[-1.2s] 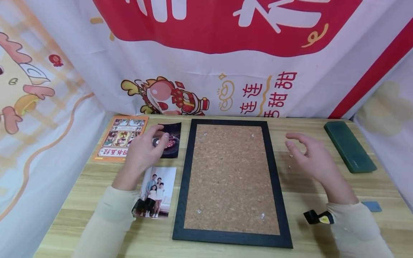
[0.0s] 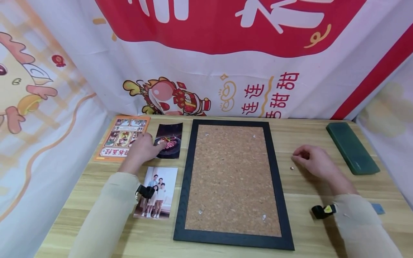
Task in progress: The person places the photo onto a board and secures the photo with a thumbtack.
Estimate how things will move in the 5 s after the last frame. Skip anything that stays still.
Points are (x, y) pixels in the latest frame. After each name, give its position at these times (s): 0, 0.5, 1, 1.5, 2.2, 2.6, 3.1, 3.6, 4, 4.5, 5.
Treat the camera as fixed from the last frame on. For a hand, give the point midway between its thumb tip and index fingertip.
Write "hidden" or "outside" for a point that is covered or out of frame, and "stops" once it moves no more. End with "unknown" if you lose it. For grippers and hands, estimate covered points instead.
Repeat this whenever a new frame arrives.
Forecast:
dark steak photo: (168, 141) (167, 141) (166, 140) (165, 139) (165, 138) (175, 135) (187, 140) (199, 141) (209, 141) (218, 143) (224, 145)
small metal thumbtack: (292, 156) (292, 157) (292, 155) (294, 153) (290, 147) (287, 147) (283, 145) (276, 143) (270, 141) (262, 140) (253, 136)
left hand: (155, 141) (157, 144) (153, 140) (150, 136) (151, 133) (161, 131) (172, 130) (184, 134) (194, 138) (204, 141) (211, 142)
right hand: (289, 156) (289, 157) (290, 155) (289, 152) (287, 147) (284, 146) (280, 145) (274, 144) (267, 141) (258, 141) (249, 138)

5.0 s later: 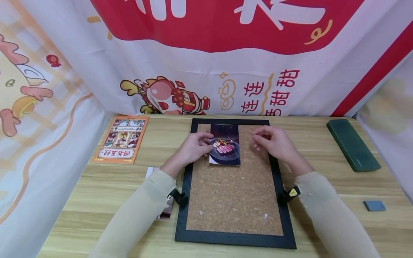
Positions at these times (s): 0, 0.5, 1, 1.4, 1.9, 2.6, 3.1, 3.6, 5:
small metal thumbtack: (253, 135) (241, 130) (232, 126) (230, 126) stops
right hand: (249, 137) (239, 132) (229, 126) (228, 125) (225, 125) (225, 126) (224, 127) (226, 126) (236, 123)

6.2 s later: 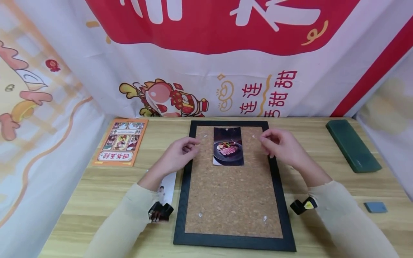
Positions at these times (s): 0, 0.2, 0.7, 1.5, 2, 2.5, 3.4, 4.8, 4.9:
family portrait photo: (165, 191) (165, 191) (165, 191) (165, 191) (154, 195) (153, 196) (151, 198) (155, 186) (157, 186)
left hand: (195, 146) (191, 148) (175, 157) (154, 171) (147, 175) (148, 176) (146, 178) (140, 168) (143, 168)
right hand: (256, 139) (263, 144) (280, 154) (289, 164) (288, 166) (288, 168) (288, 167) (288, 162) (288, 162)

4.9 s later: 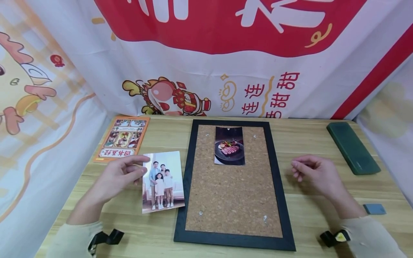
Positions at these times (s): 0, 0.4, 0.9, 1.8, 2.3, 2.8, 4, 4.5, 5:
family portrait photo: (163, 182) (178, 184) (191, 183) (212, 189) (222, 192) (230, 195) stops
small metal thumbtack: (292, 163) (285, 161) (277, 159) (262, 161) (254, 163) (249, 164) (231, 167) (228, 168) (227, 168)
left hand: (145, 165) (161, 166) (174, 166) (197, 171) (207, 174) (214, 177) stops
right hand: (289, 162) (282, 159) (274, 158) (259, 161) (252, 162) (246, 164) (228, 169) (226, 169) (225, 168)

